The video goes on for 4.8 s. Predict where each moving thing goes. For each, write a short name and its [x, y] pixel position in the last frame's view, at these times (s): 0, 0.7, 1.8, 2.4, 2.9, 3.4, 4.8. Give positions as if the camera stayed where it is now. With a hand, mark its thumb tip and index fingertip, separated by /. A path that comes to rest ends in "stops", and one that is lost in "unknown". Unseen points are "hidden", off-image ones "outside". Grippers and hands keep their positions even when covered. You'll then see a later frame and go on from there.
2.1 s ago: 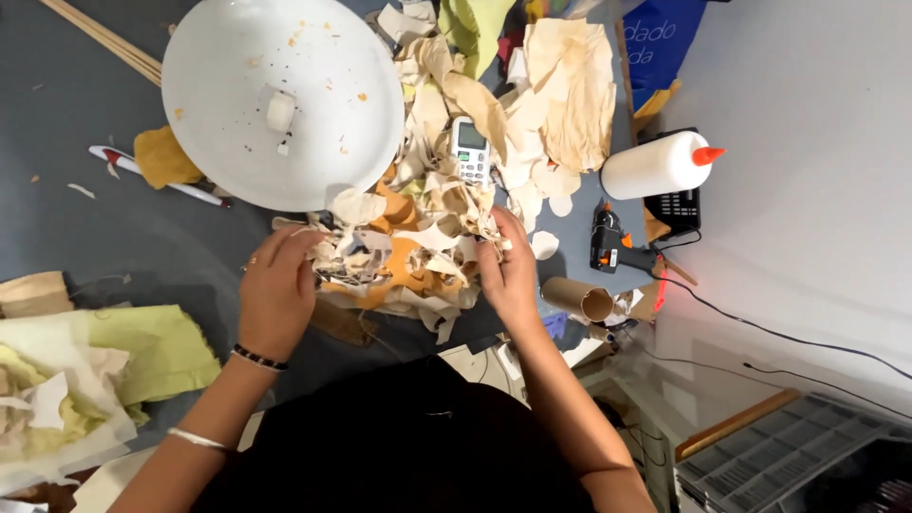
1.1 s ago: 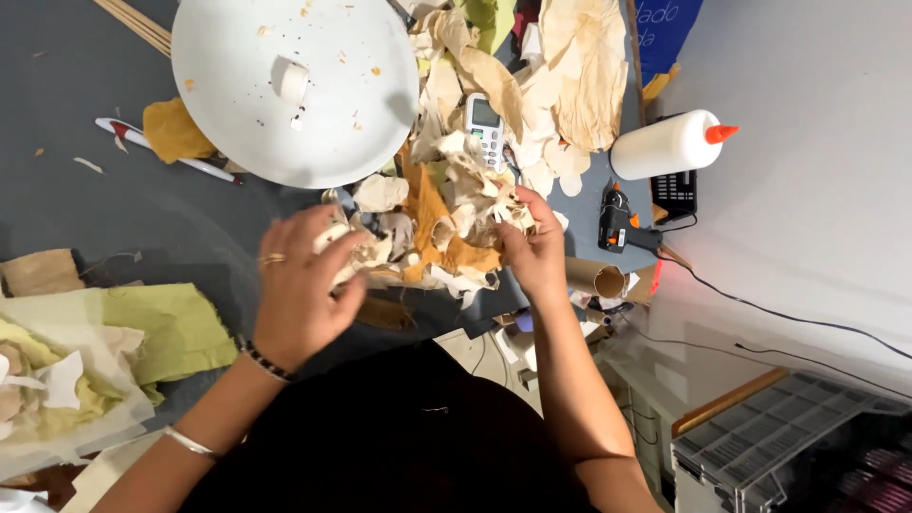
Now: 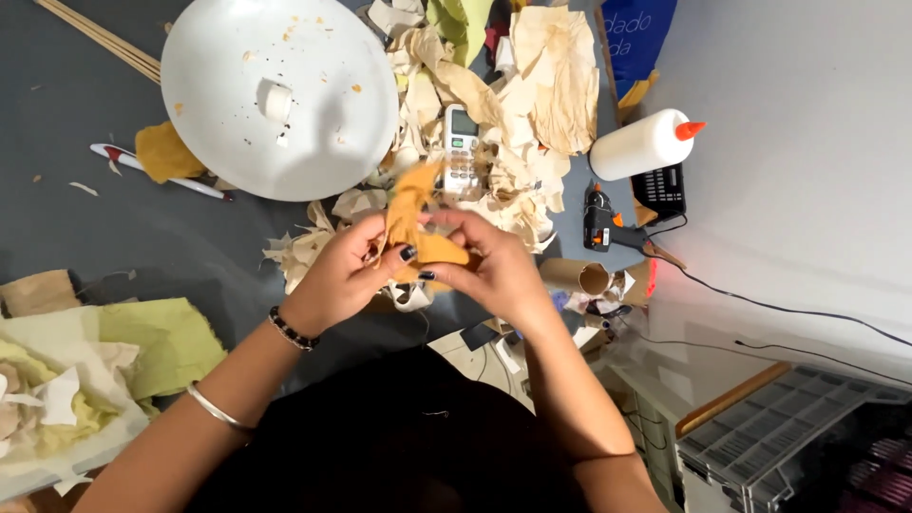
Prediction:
orange fabric piece: [413, 228] [531, 238] [224, 311] [183, 428] outside outside outside
left hand: [408, 250]/[413, 229] [443, 257]/[450, 231] [151, 336]/[154, 307] [63, 492]/[88, 461] unknown
right hand: [433, 270]/[436, 219] [555, 237]/[552, 215] [262, 321]/[283, 318] [206, 374]/[213, 355] [34, 399]/[16, 368] [15, 414]/[7, 367] [24, 410]/[31, 357]

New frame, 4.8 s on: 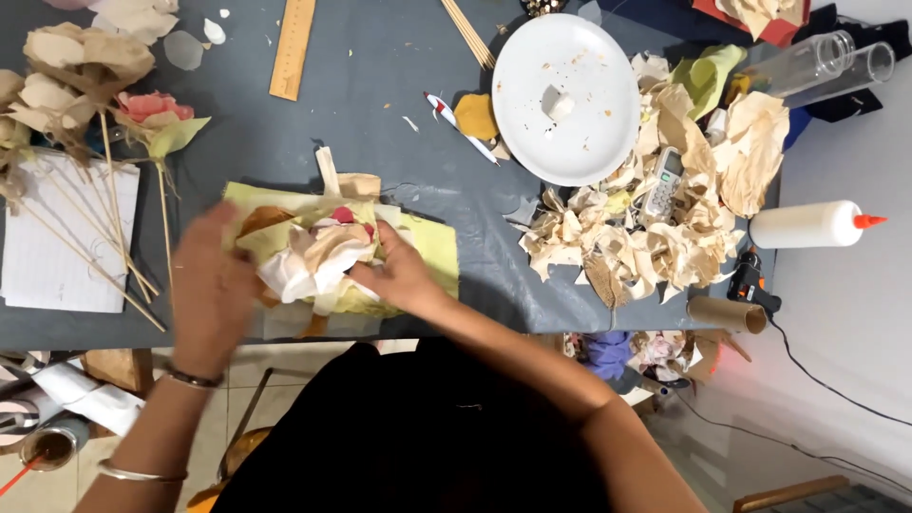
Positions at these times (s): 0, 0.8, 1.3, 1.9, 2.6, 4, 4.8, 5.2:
orange fabric piece: [261, 228] [277, 268] hidden hidden hidden hidden hidden hidden
spotted beige fabric strip: hidden hidden [588, 212] [588, 212] [591, 220] [642, 232] [678, 255] [550, 239]
bunch of cream fabric scraps: [556, 235] [568, 224] [607, 250] [598, 256] [582, 270] [632, 269] [632, 269] [575, 256]
left hand: [249, 253]/[250, 210] [364, 255]/[372, 212] [599, 290]/[611, 246] [578, 293]/[599, 262] [564, 291]/[579, 282] [618, 242]/[625, 215] [649, 250]/[671, 240] [607, 202]/[610, 242]
right hand: [346, 268]/[352, 231] [575, 254]/[582, 222] [612, 293]/[611, 272] [632, 258]/[635, 244] [607, 227]/[607, 211] [709, 243]/[707, 233] [764, 263]/[765, 254] [574, 284]/[575, 262]

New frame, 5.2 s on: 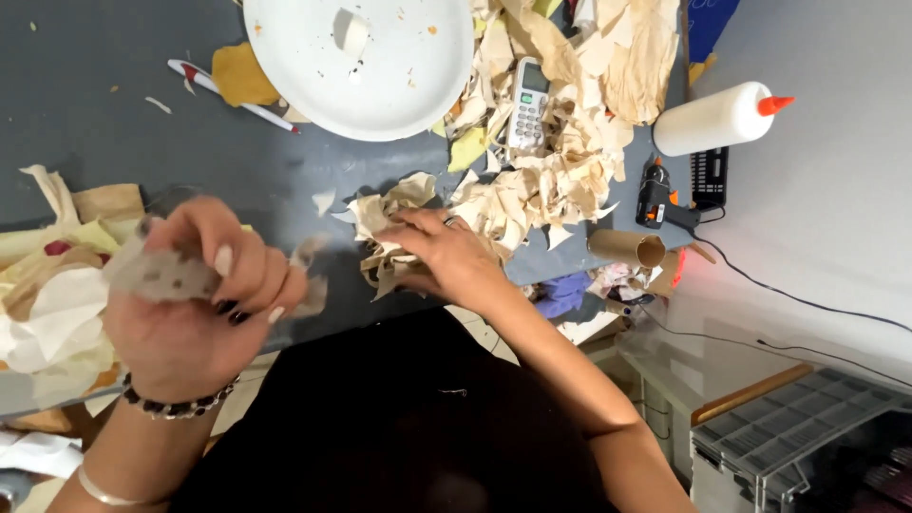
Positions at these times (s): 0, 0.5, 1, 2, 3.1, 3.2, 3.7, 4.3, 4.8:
spotted beige fabric strip: [164, 274] [361, 274] [362, 268] [352, 274] [346, 304] [327, 300] [393, 222] [354, 286] hidden
bunch of cream fabric scraps: [392, 228] [421, 216] [405, 198] [405, 198] [405, 198] [405, 198] [416, 195] [476, 202] [510, 197]
left hand: [167, 220]/[225, 268] [373, 274]/[376, 205] [364, 276]/[389, 232] [363, 277]/[369, 235] [337, 311]/[354, 282] [323, 301]/[346, 281] [404, 232]/[405, 203] [362, 287]/[355, 267] [405, 235]/[409, 211]
right hand: [394, 263]/[382, 240] [437, 244]/[439, 224] [452, 242]/[445, 214] [427, 279]/[429, 272] [491, 262]/[492, 250] [516, 250]/[523, 229] [448, 210]/[438, 205] [598, 165]/[594, 161] [617, 148]/[616, 140]

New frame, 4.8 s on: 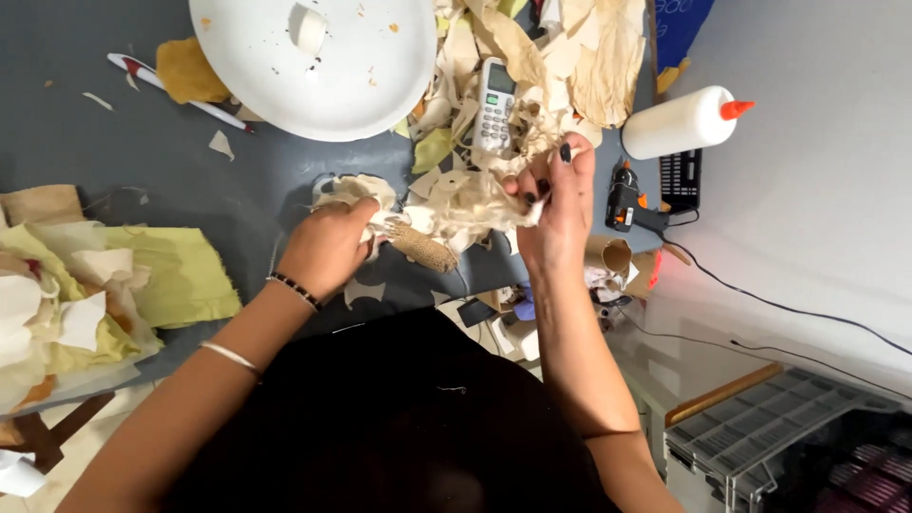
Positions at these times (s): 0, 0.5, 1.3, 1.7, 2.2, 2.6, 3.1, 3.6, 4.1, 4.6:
spotted beige fabric strip: hidden hidden [320, 304] [292, 306] [310, 296] [426, 256] [305, 255] [221, 317] [259, 330] [276, 350]
bunch of cream fabric scraps: [463, 204] [432, 214] [374, 248] [431, 230] [473, 212] [468, 235] [379, 240] [306, 297] [329, 309] [139, 361]
tangle of cream fabric offcuts: [483, 192] [483, 192] [483, 192] [483, 192] [495, 205] [503, 213] [511, 221] [494, 214] [546, 195] [510, 206]
spool of jute twine: [423, 247] [423, 247] [374, 281] [430, 264] hidden hidden hidden hidden hidden hidden
left hand: [364, 242]/[367, 218] [345, 247]/[351, 235] [335, 292]/[321, 290] [311, 300]/[300, 285] [354, 286]/[349, 229] [441, 257]/[452, 223] [342, 220]/[353, 192] [276, 277]/[253, 257] [313, 306]/[314, 261] [108, 356]/[120, 314]
right hand: [564, 155]/[564, 147] [419, 162]/[420, 143] [398, 258]/[382, 213] [481, 214]/[461, 195] [517, 211]/[513, 170] [490, 231]/[498, 207] [522, 215]/[519, 202] [512, 225]/[502, 216] [568, 213]/[564, 194] [525, 207]/[521, 200]

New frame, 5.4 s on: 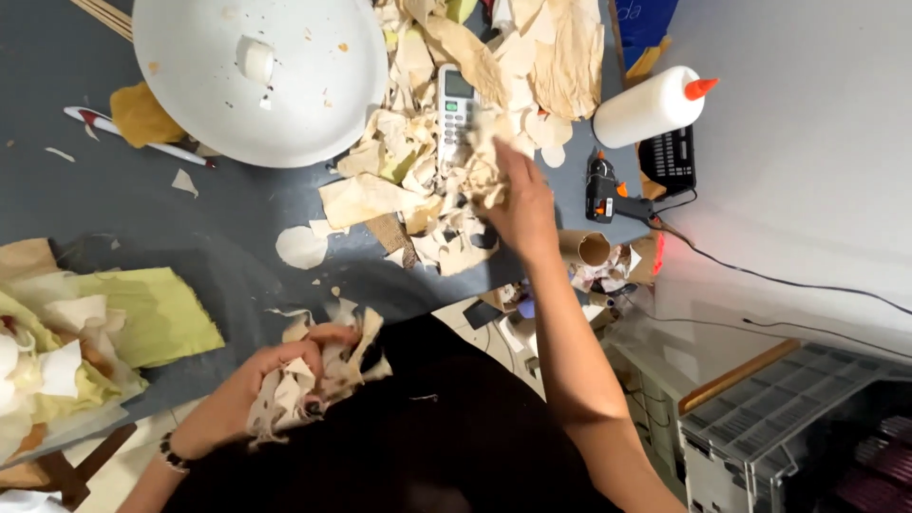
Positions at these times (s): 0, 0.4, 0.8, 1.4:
spotted beige fabric strip: [271, 406] [271, 357] [268, 343] [239, 357]
bunch of cream fabric scraps: [314, 373] [303, 338] [301, 324] [261, 334]
tangle of cream fabric offcuts: [480, 174] [526, 156] [490, 191] [509, 146]
left hand: [281, 394]/[318, 386] [317, 354]/[310, 314] [321, 313]/[330, 274] [285, 316]/[291, 297]
right hand: [481, 200]/[495, 146] [539, 170]/[546, 144] [513, 190]/[500, 177] [509, 193]/[530, 130]

